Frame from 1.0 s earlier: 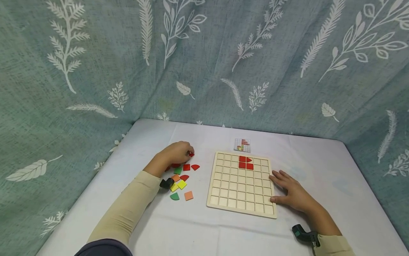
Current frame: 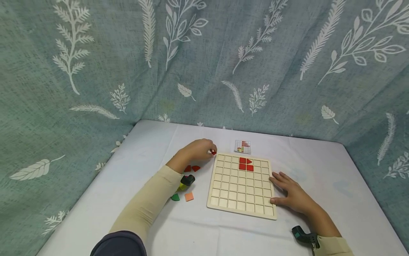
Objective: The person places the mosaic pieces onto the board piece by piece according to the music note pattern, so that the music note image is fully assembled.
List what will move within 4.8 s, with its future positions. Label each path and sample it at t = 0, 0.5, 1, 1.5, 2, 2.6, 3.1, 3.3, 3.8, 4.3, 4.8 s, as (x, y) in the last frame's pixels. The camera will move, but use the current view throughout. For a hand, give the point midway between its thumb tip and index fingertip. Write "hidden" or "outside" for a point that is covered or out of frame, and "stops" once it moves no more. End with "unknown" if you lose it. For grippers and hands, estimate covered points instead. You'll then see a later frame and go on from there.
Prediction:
red triangle tile: (213, 152) (226, 155) (238, 159) (247, 160) (255, 165) (259, 168) stops
left hand: (207, 154) (220, 157) (231, 161) (241, 163) (249, 168) (251, 170) (248, 170) (248, 170) (247, 170) (247, 169) (227, 166)

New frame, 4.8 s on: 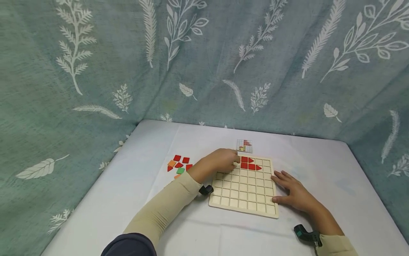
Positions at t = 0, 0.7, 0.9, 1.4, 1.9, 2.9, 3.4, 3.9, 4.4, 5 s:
red square tile: (186, 160) (186, 160) (186, 160) (186, 159) (188, 157) (225, 161) (238, 167) (243, 170) stops
left hand: (229, 165) (198, 160) (189, 159) (179, 161) (183, 160) (219, 164) (232, 170) (237, 174) stops

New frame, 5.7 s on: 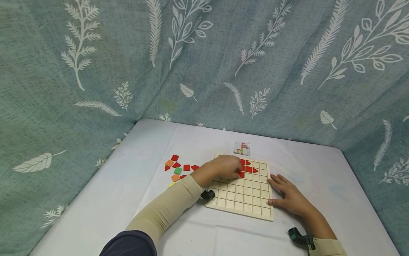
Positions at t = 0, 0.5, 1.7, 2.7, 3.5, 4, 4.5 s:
red square tile: (187, 168) (187, 168) (187, 167) (203, 159) (229, 163) (241, 168) (248, 171)
left hand: (230, 175) (219, 171) (179, 168) (196, 161) (221, 165) (233, 170) (239, 174)

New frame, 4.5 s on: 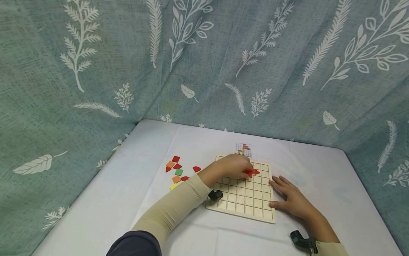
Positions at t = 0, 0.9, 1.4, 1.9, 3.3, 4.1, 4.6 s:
left hand: (241, 176) (243, 179) (245, 179) (243, 179) (235, 176) (198, 165) (181, 161)

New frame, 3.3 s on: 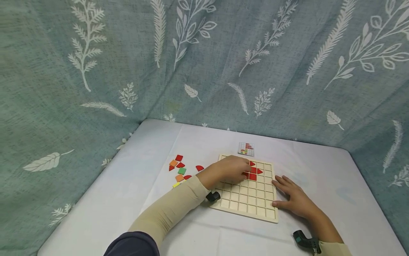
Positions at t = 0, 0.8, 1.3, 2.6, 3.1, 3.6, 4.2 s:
red square tile: (179, 158) (179, 158) hidden (192, 155) (212, 158) (232, 162) (251, 167)
left hand: (238, 175) (201, 164) (185, 160) (187, 157) (207, 160) (227, 164) (245, 171)

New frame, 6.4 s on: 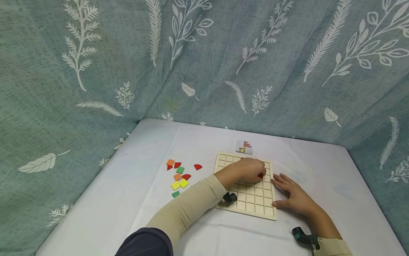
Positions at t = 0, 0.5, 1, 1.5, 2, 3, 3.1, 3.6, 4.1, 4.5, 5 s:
left hand: (253, 179) (253, 179) (253, 179) (253, 178) (252, 177) (231, 174) (228, 172) (200, 166) (179, 164) (167, 167) (162, 169)

